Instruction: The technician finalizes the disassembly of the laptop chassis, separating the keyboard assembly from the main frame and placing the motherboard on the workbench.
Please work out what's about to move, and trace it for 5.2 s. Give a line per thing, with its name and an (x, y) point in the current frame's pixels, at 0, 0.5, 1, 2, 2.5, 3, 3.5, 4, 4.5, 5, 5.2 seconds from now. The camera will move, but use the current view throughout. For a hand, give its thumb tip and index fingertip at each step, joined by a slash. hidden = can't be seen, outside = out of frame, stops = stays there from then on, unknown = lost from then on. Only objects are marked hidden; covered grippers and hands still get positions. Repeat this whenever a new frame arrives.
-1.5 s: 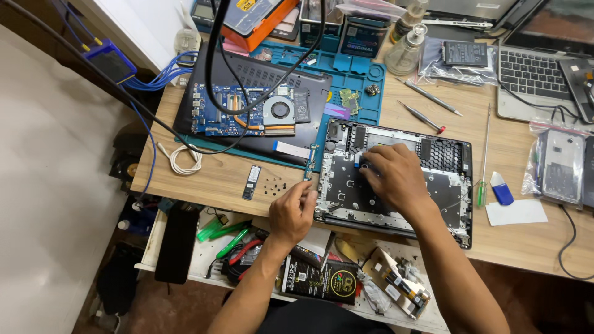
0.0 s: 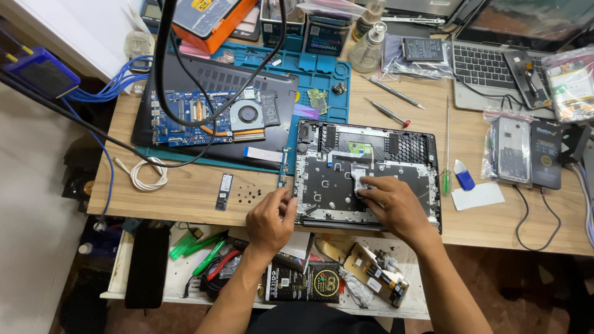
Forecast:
black laptop chassis with keyboard backplate: (366, 178) (366, 178) (366, 178) (373, 181) stops
left hand: (296, 198)/(289, 191) (283, 200)/(288, 191) (284, 200)/(290, 191) (298, 200)/(295, 192) (301, 203)/(296, 190) (304, 202)/(294, 187) (306, 202)/(298, 188) (305, 200)/(299, 187) stops
right hand: (364, 199)/(360, 195) (354, 193)/(352, 185) (316, 213)/(310, 203) (441, 223)/(447, 213) (445, 222)/(452, 213) (443, 222)/(450, 213) (453, 185)/(460, 177) (458, 174)/(460, 168) (483, 194)/(484, 191) (474, 205)/(475, 202) (467, 189)/(468, 185)

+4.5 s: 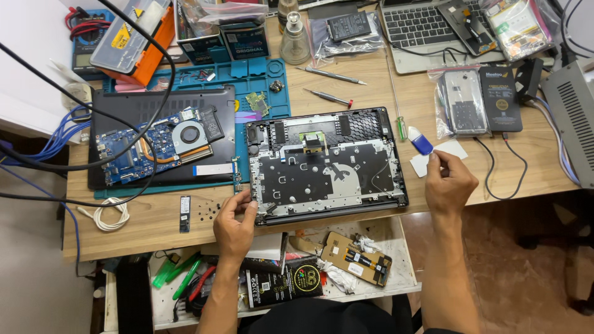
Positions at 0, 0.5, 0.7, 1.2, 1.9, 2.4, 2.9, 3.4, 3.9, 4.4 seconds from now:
long green-handled screwdriver: (394, 96) (394, 96) (394, 96) (394, 100) (418, 158) (417, 160) (417, 163) (422, 162) (434, 174) (436, 179)
left hand: (255, 203)/(250, 192) (255, 202)/(251, 193) (255, 201)/(251, 192) (252, 204)/(247, 193) (244, 210)/(246, 206) (248, 202)/(255, 202) (248, 201)/(256, 203) (248, 198)/(254, 203) stops
right hand: (435, 155)/(434, 151) (430, 167)/(430, 164) (416, 153)/(416, 149) (395, 115)/(399, 112) (406, 182)/(405, 175) (400, 187)/(401, 177) (399, 189)/(401, 180) (400, 189)/(403, 181) stops

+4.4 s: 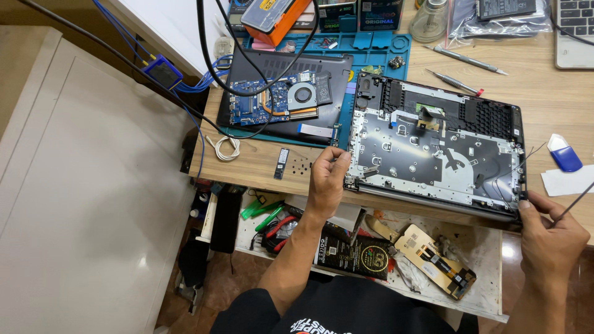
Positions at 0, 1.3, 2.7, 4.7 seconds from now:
black laptop chassis with keyboard backplate: (434, 148) (434, 147) (326, 106) (317, 109)
long green-handled screwdriver: (577, 199) (579, 195) (398, 153) (450, 165)
left hand: (348, 156)/(349, 163) (353, 151)/(364, 142) (284, 147)/(273, 74) (217, 68)/(289, 109)
right hand: (522, 201)/(530, 190) (515, 208)/(524, 197) (377, 184)/(380, 166) (490, 203)/(486, 175)

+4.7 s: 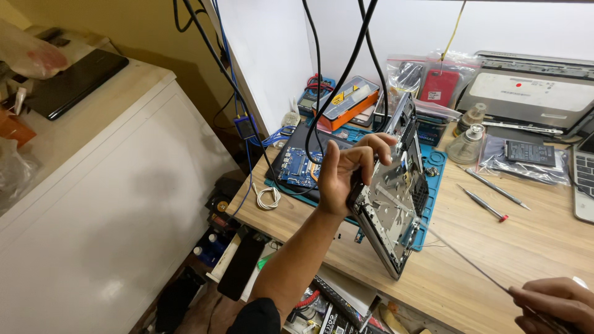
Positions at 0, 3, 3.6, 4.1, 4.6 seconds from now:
black laptop chassis with keyboard backplate: (392, 190) (405, 181) (421, 186) stops
long green-handled screwdriver: (481, 270) (481, 263) (473, 261) stops
left hand: (330, 143)/(368, 184) (336, 146)/(403, 156) (341, 150)/(408, 162) stops
right hand: (516, 319)/(514, 289) outside/(540, 282) (553, 292)/(521, 273) (550, 304)/(522, 271) (545, 303)/(519, 270)

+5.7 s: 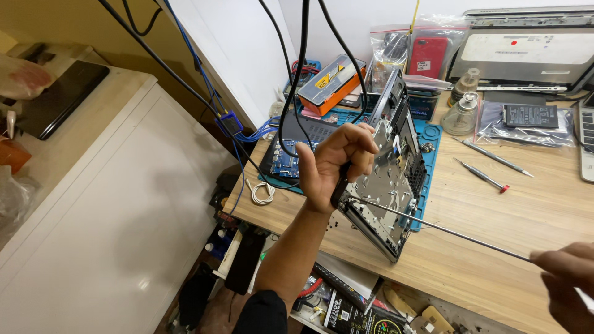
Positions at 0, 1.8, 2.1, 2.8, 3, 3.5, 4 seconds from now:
black laptop chassis with keyboard backplate: (385, 173) (380, 175) (374, 176) (373, 184) (379, 187) (372, 185) (364, 182)
long green-handled screwdriver: (473, 241) hidden (450, 235) (472, 256) (479, 247) (472, 252) (453, 237)
left hand: (296, 148)/(374, 153) (303, 147)/(376, 159) (291, 151)/(365, 157) (345, 179)/(375, 180) (342, 180)/(381, 185) (281, 168)/(336, 175) (259, 170)/(310, 178)

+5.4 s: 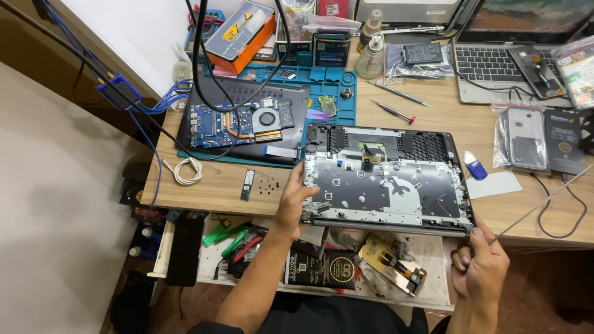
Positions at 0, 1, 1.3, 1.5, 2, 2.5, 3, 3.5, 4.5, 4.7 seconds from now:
black laptop chassis with keyboard backplate: (384, 180) (380, 169) (382, 165) (383, 164) (381, 161) (384, 162) stops
long green-handled screwdriver: (529, 214) (502, 205) (502, 201) (490, 204) (488, 186) (495, 171) (468, 164) stops
left hand: (317, 187)/(305, 160) (295, 176)/(303, 168) (307, 174)/(306, 163) (309, 173)/(308, 161) (308, 179)/(308, 167) (324, 192)/(312, 173) (327, 197)/(314, 173) (332, 200)/(316, 175) stops
right hand: (473, 230)/(472, 212) (460, 218)/(461, 207) (460, 213)/(460, 208) (458, 214)/(459, 208) (455, 213)/(465, 202) (483, 206)/(491, 193) (472, 189)/(475, 184) stops

